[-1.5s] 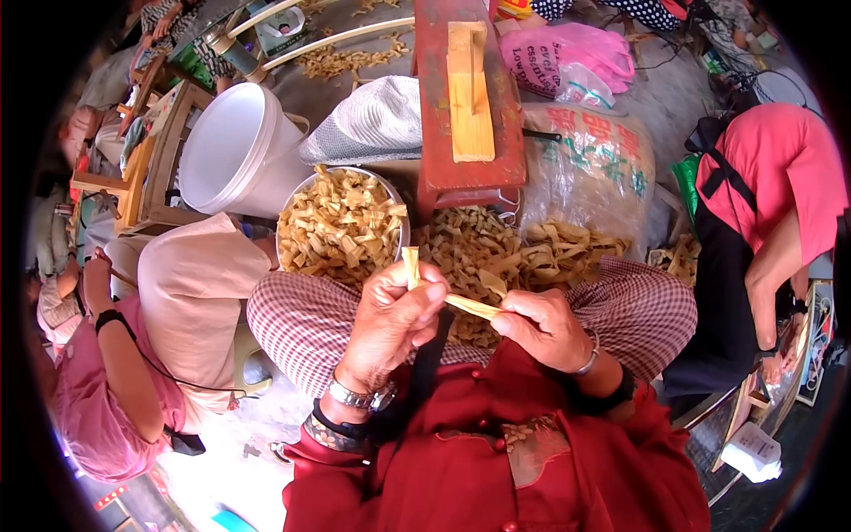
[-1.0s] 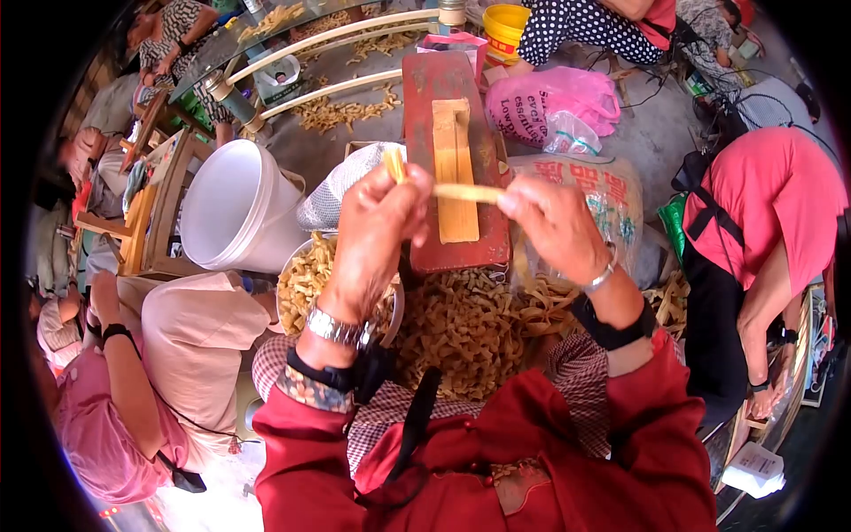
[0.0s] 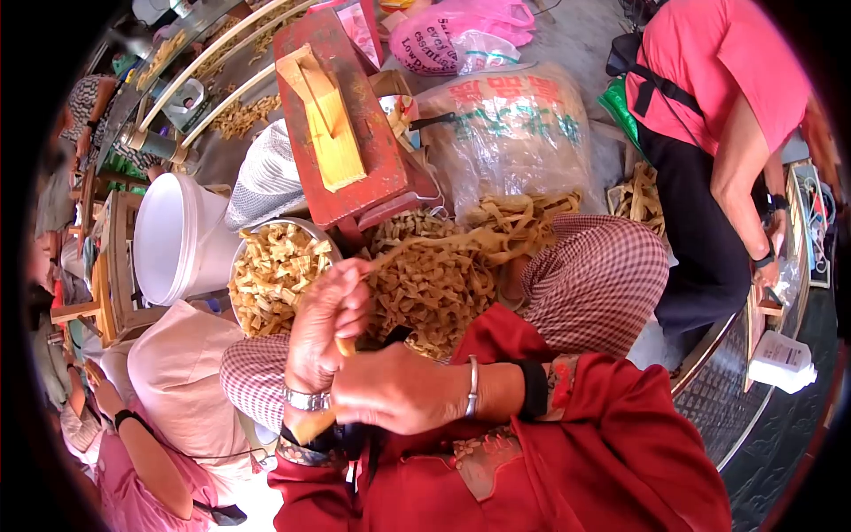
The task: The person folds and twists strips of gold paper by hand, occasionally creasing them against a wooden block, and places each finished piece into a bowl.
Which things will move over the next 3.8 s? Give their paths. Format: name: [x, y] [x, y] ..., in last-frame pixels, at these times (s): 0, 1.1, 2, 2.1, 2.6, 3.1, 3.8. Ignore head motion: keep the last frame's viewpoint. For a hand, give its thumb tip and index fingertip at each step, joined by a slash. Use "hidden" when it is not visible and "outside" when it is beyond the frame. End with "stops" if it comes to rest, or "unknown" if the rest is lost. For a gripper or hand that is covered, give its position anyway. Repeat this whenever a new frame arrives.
long golden strip: [379, 263] [367, 365] [401, 331] [389, 317] [367, 331] [298, 135] [315, 354]
small knotted golden piece: hidden hidden hidden hidden [307, 320] [222, 154] [349, 257]
left hand: [350, 272]/[365, 269] [350, 372]/[348, 320] [289, 336]/[336, 325] [288, 320]/[339, 304] [340, 313]/[344, 314] [251, 136]/[259, 142] [347, 272]/[345, 267]
right hand: [345, 422]/[356, 403] [379, 350]/[381, 339] [458, 292]/[461, 299] [439, 307]/[439, 307] [385, 337]/[396, 343] [342, 123]/[360, 120] [348, 333]/[340, 329]

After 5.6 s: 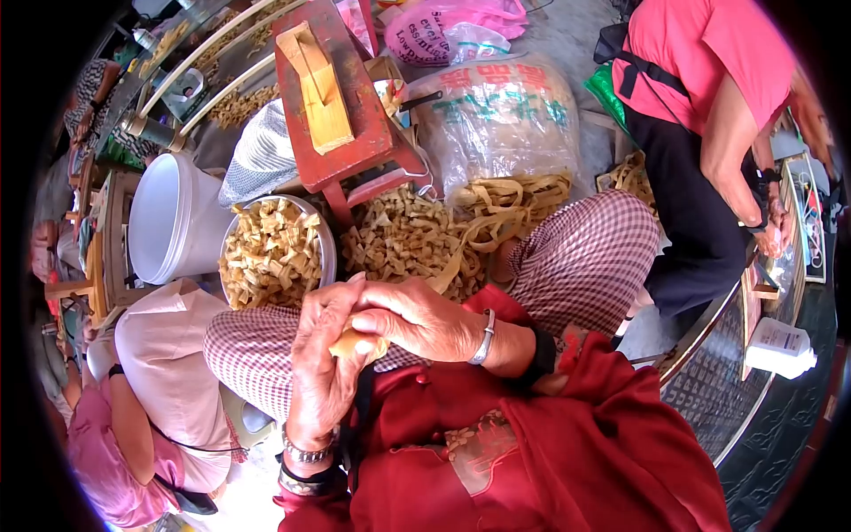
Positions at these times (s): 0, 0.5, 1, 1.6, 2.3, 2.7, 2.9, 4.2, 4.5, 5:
long golden strip: [356, 346] [374, 305] [364, 283] [302, 148] [369, 145] [396, 277] [370, 243] [366, 314] [375, 323] [388, 285]
small knotted golden piece: hidden hidden [283, 273] [220, 166] [271, 167] hidden hidden hidden hidden hidden
left hand: [385, 340]/[363, 283] [272, 304]/[326, 303] [297, 266]/[328, 264] [241, 153]/[248, 160] [300, 166]/[298, 168] [377, 276]/[392, 276] [342, 250]/[370, 247] [380, 303]/[369, 259] [333, 289]/[385, 282] [279, 281]/[321, 289]
right hand: [358, 320]/[354, 306] [416, 279]/[431, 284] [403, 280]/[404, 276] [357, 132]/[371, 139] [382, 165]/[377, 174] [323, 385]/[319, 369] [330, 400]/[332, 385] [373, 293]/[366, 289] [382, 276]/[372, 253] [439, 244]/[439, 250]

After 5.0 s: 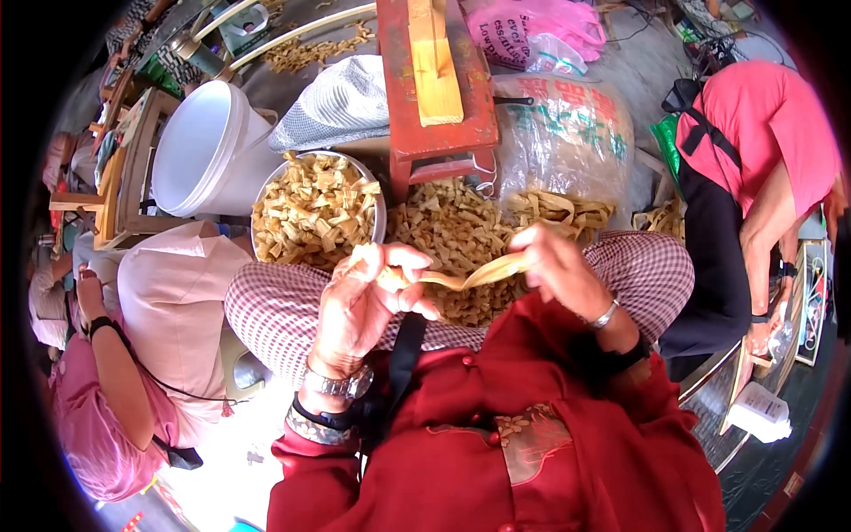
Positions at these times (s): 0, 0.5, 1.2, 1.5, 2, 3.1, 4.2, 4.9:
long golden strip: [476, 277] [433, 290] [444, 54] [473, 69] [500, 252] [447, 317] [469, 335] [483, 284]
small knotted golden piece: hidden [387, 263] [353, 37] [381, 47] hidden hidden hidden hidden
left hand: [368, 248]/[414, 267] [426, 265]/[427, 275] [384, 39]/[392, 50] [401, 52]/[401, 63] [436, 235]/[435, 234] [437, 298]/[425, 287] [449, 284]/[495, 308] [397, 255]/[439, 293]
right hand: [525, 249]/[516, 253] [444, 304]/[447, 299] [495, 63]/[508, 73] [496, 78]/[503, 86] [396, 332]/[400, 309] [445, 298]/[440, 278] [509, 286]/[469, 245] [523, 260]/[519, 270]

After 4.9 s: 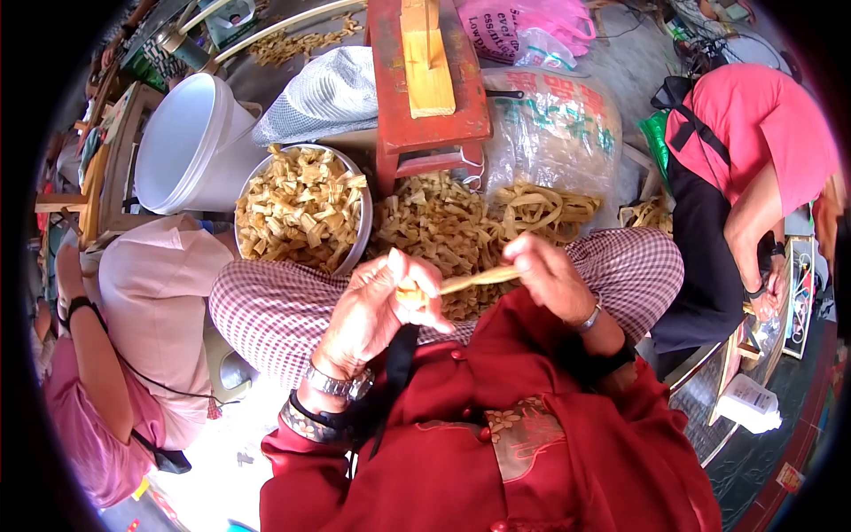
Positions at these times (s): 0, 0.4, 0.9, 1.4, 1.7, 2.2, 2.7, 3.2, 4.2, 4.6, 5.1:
long golden strip: [476, 279] [444, 293] [433, 277] [450, 39] [472, 70] [477, 233] [493, 245] [441, 321] [445, 344] [440, 268] [409, 278]
small knotted golden piece: hidden hidden [356, 249] [362, 13] [363, 43] hidden hidden hidden hidden hidden hidden
left hand: [388, 251]/[432, 290] [356, 240]/[412, 268] [399, 248]/[401, 256] [400, 12]/[402, 26] [387, 39]/[383, 58] [433, 222]/[426, 219] [434, 252]/[437, 245] [439, 297]/[425, 292] [437, 295]/[475, 303] [364, 245]/[402, 238] [365, 250]/[362, 249]
right hand: [515, 255]/[511, 265] [471, 305]/[474, 317] [466, 289]/[476, 294] [491, 47]/[506, 63] [494, 80]/[499, 88] [395, 333]/[404, 313] [455, 289]/[454, 274] [436, 296]/[438, 301] [458, 300]/[454, 269] [464, 280]/[473, 276] [445, 293]/[455, 292]

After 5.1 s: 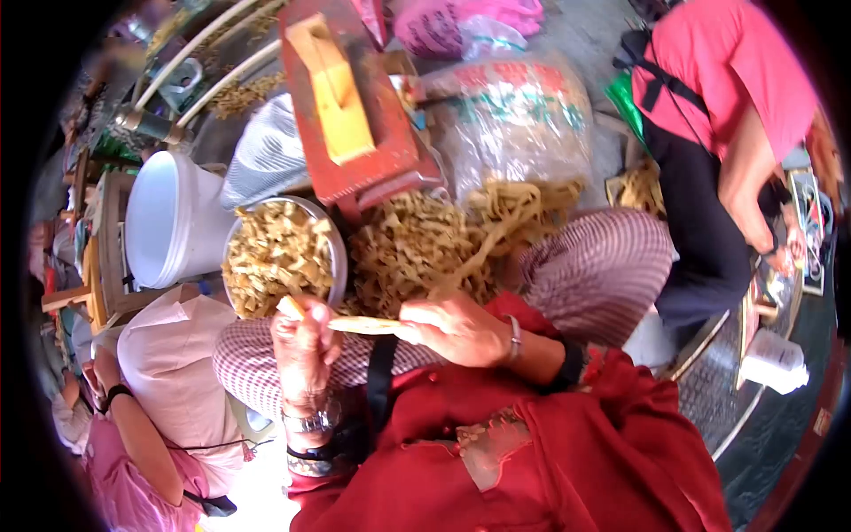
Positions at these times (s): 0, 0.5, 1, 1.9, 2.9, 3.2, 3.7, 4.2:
long golden strip: [364, 326] [325, 72] [341, 305] [371, 337] [417, 371] [445, 327] [401, 305] [336, 230]
small knotted golden piece: [293, 309] [244, 87] [351, 244] hidden hidden hidden hidden hidden
small knotted golden piece: hidden hidden hidden hidden hidden hidden [335, 322] [250, 232]
left hand: [319, 309]/[318, 306] [278, 72]/[286, 81] [365, 255]/[354, 244] [349, 338]/[349, 332] [388, 346]/[413, 315] [335, 332]/[397, 336] [381, 310]/[382, 294] [281, 222]/[280, 226]
right hand: [400, 334]/[414, 329] [360, 57]/[379, 67] [367, 311]/[384, 300] [373, 314]/[380, 318] [406, 324]/[412, 289] [475, 280]/[472, 283] [420, 305]/[416, 298] [372, 226]/[399, 227]

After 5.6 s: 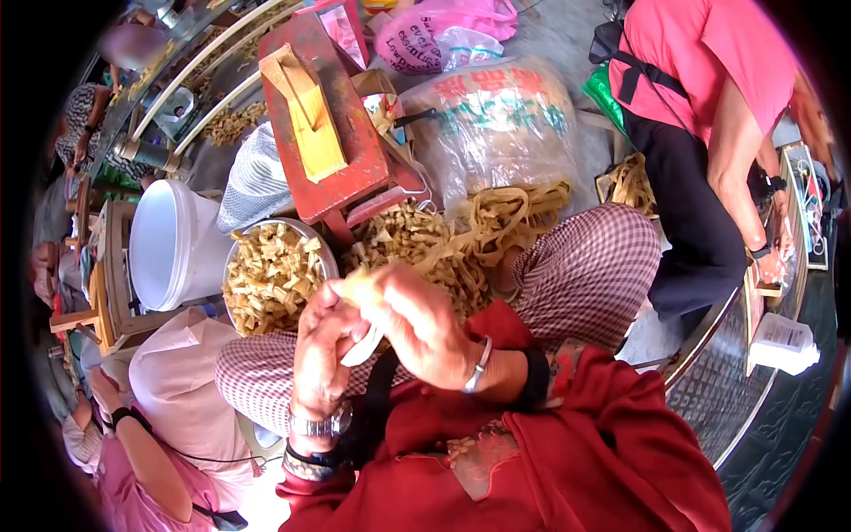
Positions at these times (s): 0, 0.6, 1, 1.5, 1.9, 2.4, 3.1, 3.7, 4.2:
long golden strip: [362, 332] [350, 345] [361, 368] [359, 364] [371, 365] [359, 320] [344, 319] [303, 95] [332, 272]
small knotted golden piece: hidden hidden hidden hidden hidden hidden [278, 318] [238, 113] [311, 259]
left hand: [353, 311]/[356, 293] [335, 345]/[335, 339] [336, 374]/[335, 332] [378, 361]/[368, 306] [328, 329]/[383, 330] [287, 305]/[331, 300] [310, 306]/[309, 306] [263, 100]/[270, 110] [340, 251]/[317, 239]
right hand: [367, 306]/[370, 299] [355, 339]/[360, 343] [363, 361]/[363, 339] [365, 339]/[361, 318] [377, 324]/[378, 312] [382, 331]/[398, 325] [374, 324]/[389, 329] [337, 83]/[355, 81] [350, 277]/[375, 268]

